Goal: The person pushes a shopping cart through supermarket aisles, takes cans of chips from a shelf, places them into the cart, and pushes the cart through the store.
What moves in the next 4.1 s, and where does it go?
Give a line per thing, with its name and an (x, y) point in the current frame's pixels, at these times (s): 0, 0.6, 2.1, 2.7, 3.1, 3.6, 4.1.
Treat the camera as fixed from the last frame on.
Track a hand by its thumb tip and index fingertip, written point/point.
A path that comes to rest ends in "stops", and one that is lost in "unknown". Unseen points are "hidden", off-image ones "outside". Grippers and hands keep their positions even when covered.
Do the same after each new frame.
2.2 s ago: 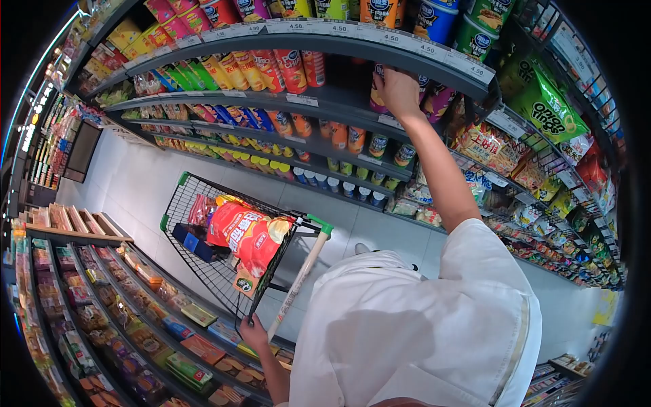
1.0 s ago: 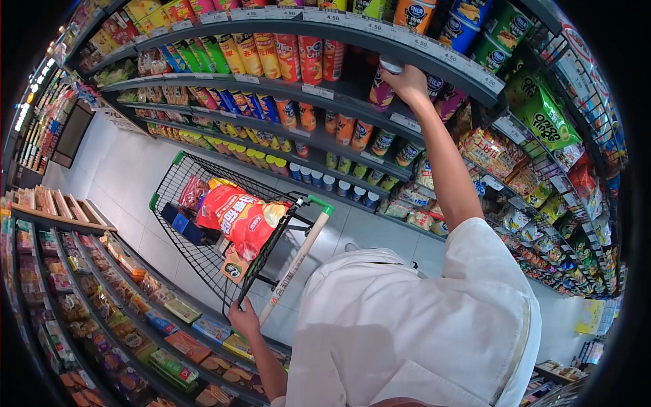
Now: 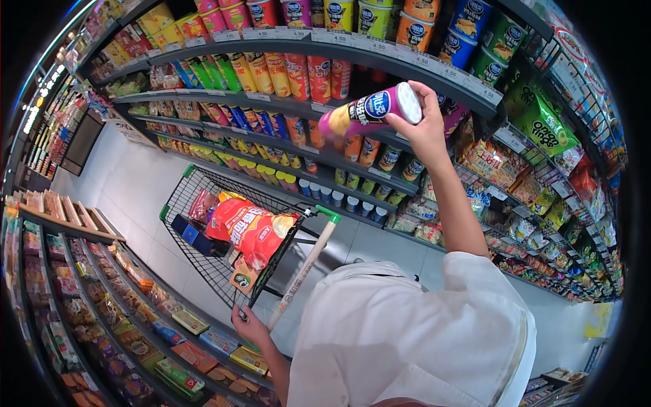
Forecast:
purple chip can: (370, 112) (302, 229) (280, 282) (247, 251) (222, 194) (211, 189) (210, 193)
left hand: (245, 308)/(236, 306) (280, 270)/(275, 252) (277, 310)/(252, 298) (264, 300)/(244, 300) (268, 296)/(256, 299) stops
right hand: (386, 115)/(407, 84) (320, 206)/(306, 173) (270, 253)/(271, 245) (250, 230)/(247, 220) (224, 194)/(232, 179) (211, 197)/(209, 181) (220, 202)/(212, 192)

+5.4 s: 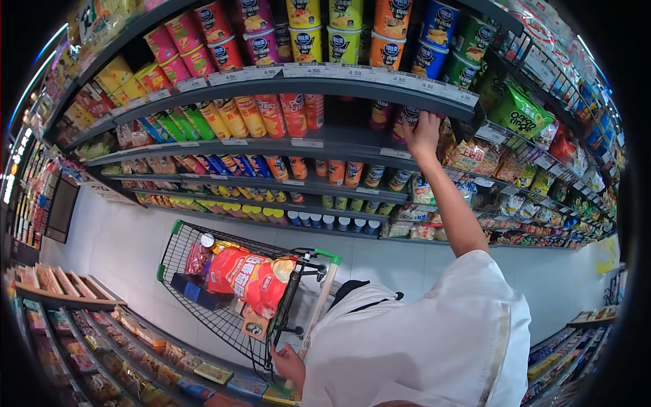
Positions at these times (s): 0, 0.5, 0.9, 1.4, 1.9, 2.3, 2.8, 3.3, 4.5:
purple chip can: (405, 123) (404, 126) (400, 124) (401, 128) (314, 176) (250, 303) (261, 300) (267, 297) (202, 234)
left hand: (287, 344)/(272, 346) (286, 346)/(273, 347) (286, 345)/(273, 347) (287, 346)/(273, 347) (281, 347)/(271, 346) (252, 349)/(238, 335) (256, 348)/(240, 341) (270, 344)/(240, 340) (285, 339)/(282, 344)
right hand: (405, 119)/(418, 105) (403, 109)/(412, 98) (406, 113)/(418, 108) (403, 127)/(415, 107) (344, 183)/(345, 141) (265, 286)/(251, 260) (258, 269)/(249, 257) (255, 259)/(248, 261) (196, 238)/(193, 220)

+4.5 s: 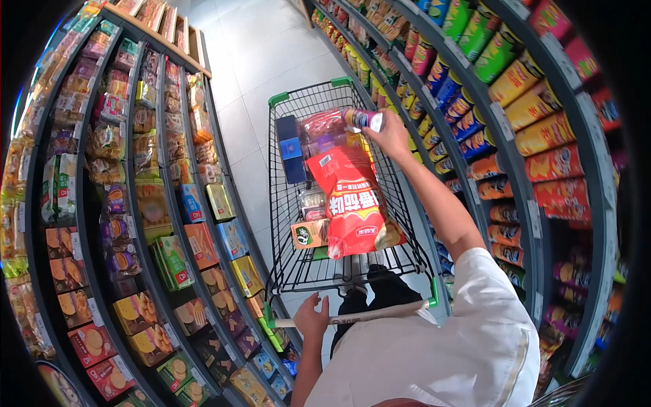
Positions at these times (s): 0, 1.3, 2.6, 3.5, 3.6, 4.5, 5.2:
wire shopping cart with green corners: (341, 193) (325, 173) (289, 92) (254, 65) (250, 64) (251, 37) (248, 21)
purple chip can: (363, 121) (287, 36) stops
left hand: (326, 298)/(317, 296) (308, 276)/(301, 275) (267, 167)/(259, 173) (237, 113)/(231, 124) (230, 109)/(225, 119) (226, 80)/(222, 88) (234, 54)/(231, 67)
right hand: (367, 130)/(381, 111) (387, 262)/(389, 252) (350, 119)/(360, 121) (310, 71)/(320, 72) (303, 69)/(313, 70) (290, 40)/(300, 43) (289, 14)/(297, 15)

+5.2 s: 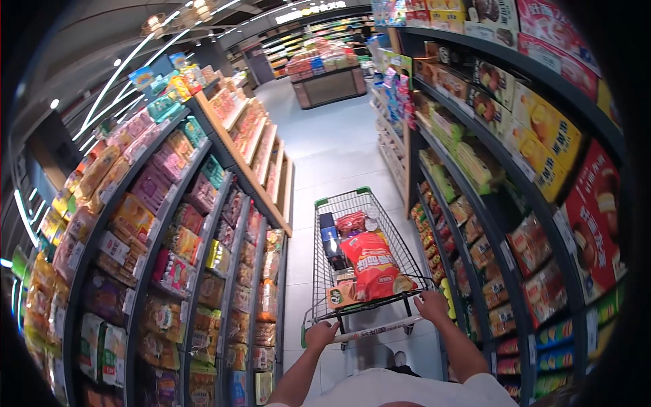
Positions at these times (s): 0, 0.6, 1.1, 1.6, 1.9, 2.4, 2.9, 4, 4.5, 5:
wire shopping cart with green corners: (361, 259) (365, 229) (351, 202) (341, 181) (339, 172) (342, 155) (343, 143) (326, 124) (327, 120) (324, 115)
left hand: (338, 324)/(330, 331) (333, 290)/(324, 295) (320, 250)/(311, 254) (320, 223)/(314, 228) (319, 210)/(313, 217) (324, 193)/(317, 202) (327, 181)/(322, 190) (312, 151)/(309, 157) (314, 144)/(311, 149) (317, 134)/(313, 141)
right hand: (415, 299)/(421, 299) (406, 269)/(412, 273) (387, 241)/(393, 245) (382, 215)/(388, 218) (379, 203)/(384, 205) (375, 174)/(379, 175) (374, 154)/(379, 155) (353, 136)/(357, 138) (352, 130)/(356, 132) (352, 121)/(355, 122)

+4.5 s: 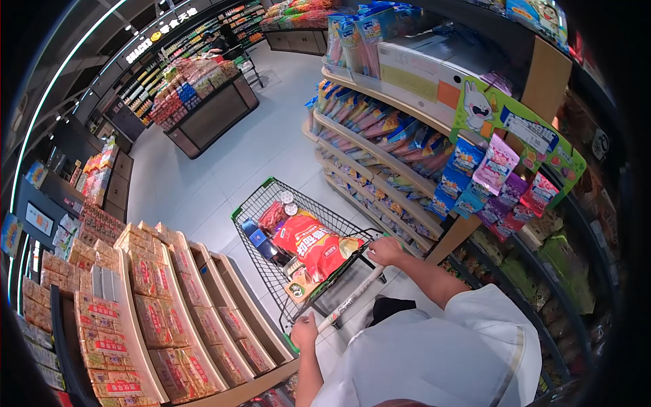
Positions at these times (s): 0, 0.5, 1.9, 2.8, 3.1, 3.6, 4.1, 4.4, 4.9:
wire shopping cart with green corners: (300, 246) (277, 223) (256, 203) (238, 200) (238, 197) (238, 190) (242, 188) (240, 190) (232, 204)
left hand: (313, 313)/(308, 319) (299, 285)/(296, 295) (275, 257)/(274, 271) (263, 244)/(266, 257) (266, 240)/(269, 253) (262, 235)/(264, 245) (259, 237)/(260, 248) (256, 237)/(257, 249) (250, 248)/(251, 258)
right hand: (371, 254)/(377, 252) (348, 223)/(353, 221) (319, 200)/(323, 198) (301, 189)/(304, 188) (297, 183)/(303, 183) (296, 179)/(301, 178) (300, 184)/(305, 183) (299, 187)/(303, 185) (292, 195)/(297, 195)

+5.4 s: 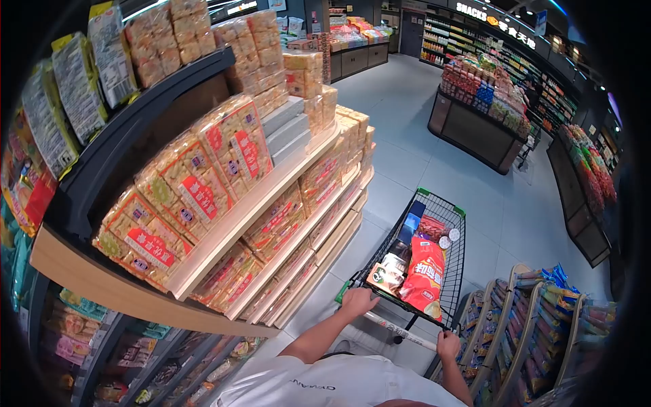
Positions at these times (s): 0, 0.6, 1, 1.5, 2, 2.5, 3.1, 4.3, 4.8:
wire shopping cart with green corners: (417, 263) (386, 301) (361, 321) (351, 334) (357, 364) (363, 389) outside outside outside
left hand: (379, 299)/(367, 300) (342, 334)/(328, 331) (318, 356)/(305, 352) (295, 369)/(288, 361) (289, 378)/(283, 370) (287, 387)/(277, 378) (277, 396)/(270, 392) outside/(223, 403) outside/(213, 405)
right hand: (442, 332)/(444, 337) (410, 365)/(412, 370) (390, 387)/(394, 390) (366, 405)/outside outside outside outside outside outside

